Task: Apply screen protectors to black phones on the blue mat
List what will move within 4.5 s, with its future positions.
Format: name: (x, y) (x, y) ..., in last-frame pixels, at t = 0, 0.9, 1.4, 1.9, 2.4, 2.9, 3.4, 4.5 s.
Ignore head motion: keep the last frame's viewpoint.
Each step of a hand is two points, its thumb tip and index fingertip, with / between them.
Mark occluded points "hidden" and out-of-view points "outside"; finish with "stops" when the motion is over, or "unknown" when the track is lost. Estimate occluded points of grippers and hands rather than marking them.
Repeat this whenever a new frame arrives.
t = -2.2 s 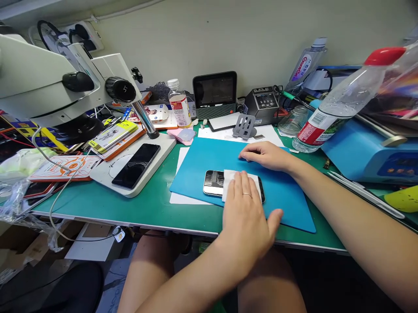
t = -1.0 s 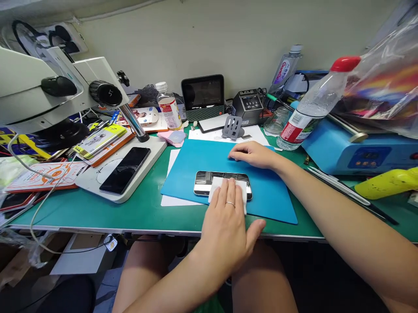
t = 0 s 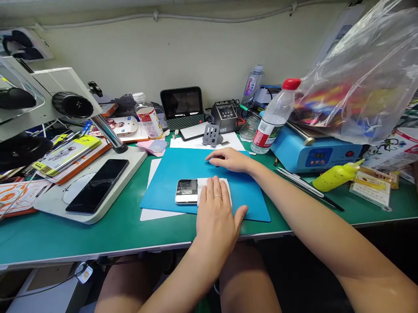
white cleaning cloth: (214, 190) (180, 205) (206, 192) (203, 188) (183, 195) (220, 192) (199, 201) (213, 201)
left hand: (244, 205)/(223, 181) (202, 219)/(190, 193) (239, 211)/(215, 182) (232, 202)/(213, 177) (208, 216)/(195, 187) (257, 219)/(231, 185) (231, 229)/(212, 193) (229, 221)/(224, 195)

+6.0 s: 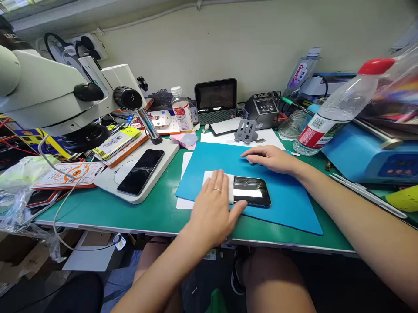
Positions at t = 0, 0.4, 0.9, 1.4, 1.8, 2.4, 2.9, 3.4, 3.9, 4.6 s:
white cleaning cloth: (219, 184) (242, 196) (227, 185) (251, 192) (216, 185) (231, 182) (254, 194) (213, 190) (253, 190) (249, 190)
left hand: (247, 202)/(227, 175) (289, 237)/(255, 190) (262, 205)/(236, 174) (312, 233)/(261, 185) (256, 210)/(227, 177) (272, 204)/(240, 174) (313, 237)/(264, 189) (251, 216)/(224, 182) (307, 223)/(263, 182) (302, 224)/(260, 185)

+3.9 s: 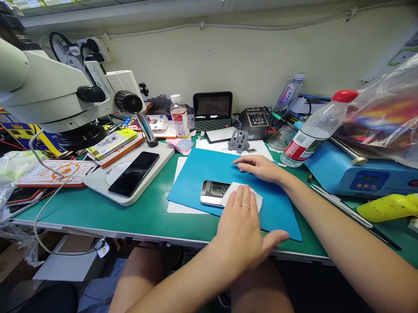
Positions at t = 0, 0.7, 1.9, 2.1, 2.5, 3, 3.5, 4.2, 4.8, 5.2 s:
white cleaning cloth: (242, 197) (238, 196) (212, 188) (202, 191) (241, 199) (205, 198) (215, 184) (243, 194) (228, 195) (228, 198)
left hand: (288, 229)/(252, 189) (284, 230)/(249, 192) (245, 208)/(223, 182) (230, 211)/(210, 185) (287, 230)/(251, 192) (241, 224)/(217, 191) (250, 202)/(225, 178) (290, 228)/(254, 189) (267, 232)/(240, 194) (265, 238)/(239, 196)

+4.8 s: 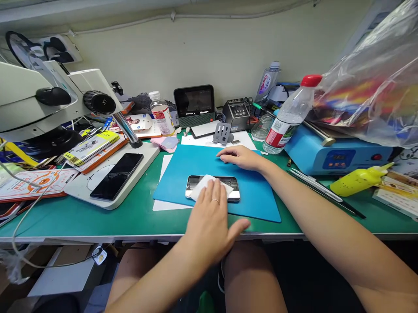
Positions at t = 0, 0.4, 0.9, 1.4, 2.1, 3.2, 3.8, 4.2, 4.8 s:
white cleaning cloth: (211, 188) (210, 191) (228, 190) (200, 181) (199, 183) (190, 189) (185, 198) (216, 189) (209, 193)
left hand: (247, 219)/(223, 186) (245, 225)/(222, 188) (274, 223)/(238, 186) (232, 204)/(213, 179) (231, 198)/(210, 176) (215, 208)/(201, 184) (205, 224)/(197, 194) (231, 219)/(230, 193) (212, 198)/(221, 196)

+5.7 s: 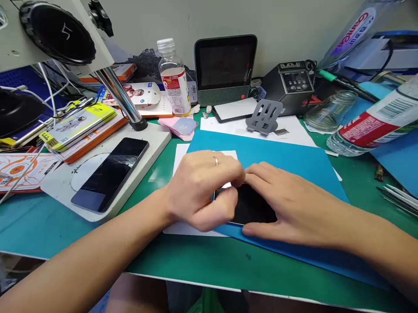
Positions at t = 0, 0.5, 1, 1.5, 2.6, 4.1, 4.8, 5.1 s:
black phone with silver edges: (251, 203) (259, 201) (265, 198) (264, 193) (254, 187) stops
left hand: (228, 186)/(233, 192) (246, 234)/(241, 182) (246, 232)/(240, 180) (248, 219)/(243, 176) (232, 201)/(228, 170) (233, 204)/(232, 171) (232, 203)/(233, 169) (233, 204)/(234, 168)
right hand: (245, 229)/(234, 189) (257, 219)/(246, 188) (264, 216)/(254, 182) (261, 215)/(246, 168) (232, 193)/(208, 149) (238, 199)/(210, 158) (238, 198)/(208, 163) (238, 197)/(211, 165)

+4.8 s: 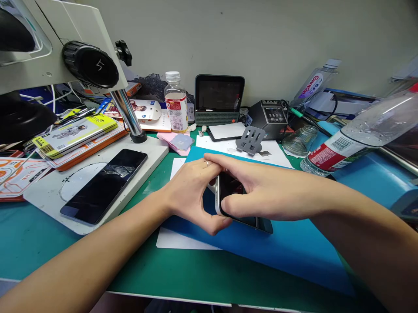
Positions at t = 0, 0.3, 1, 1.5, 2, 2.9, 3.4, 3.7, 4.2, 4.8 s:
black phone with silver edges: (242, 203) (243, 202) (242, 202) (242, 201) (242, 201) (239, 203) (250, 217) stops
clear glass screen protector: hidden hidden hidden hidden hidden hidden (284, 165) (275, 165) (258, 168) (255, 171)
left hand: (223, 214)/(225, 184) (225, 216)/(226, 183) (225, 215)/(225, 183) (224, 213)/(224, 185) (220, 210)/(227, 180) (218, 213)/(219, 186) (225, 244)/(228, 201) (222, 190)/(220, 177) (211, 172)/(209, 174) (209, 162)/(206, 166)
right hand: (230, 209)/(204, 178) (230, 208)/(207, 180) (229, 206)/(208, 180) (229, 205)/(203, 176) (217, 200)/(209, 162) (264, 189)/(251, 147) (318, 155)/(309, 140) (304, 165)/(295, 148) (277, 180)/(270, 156) (273, 180)/(269, 156)

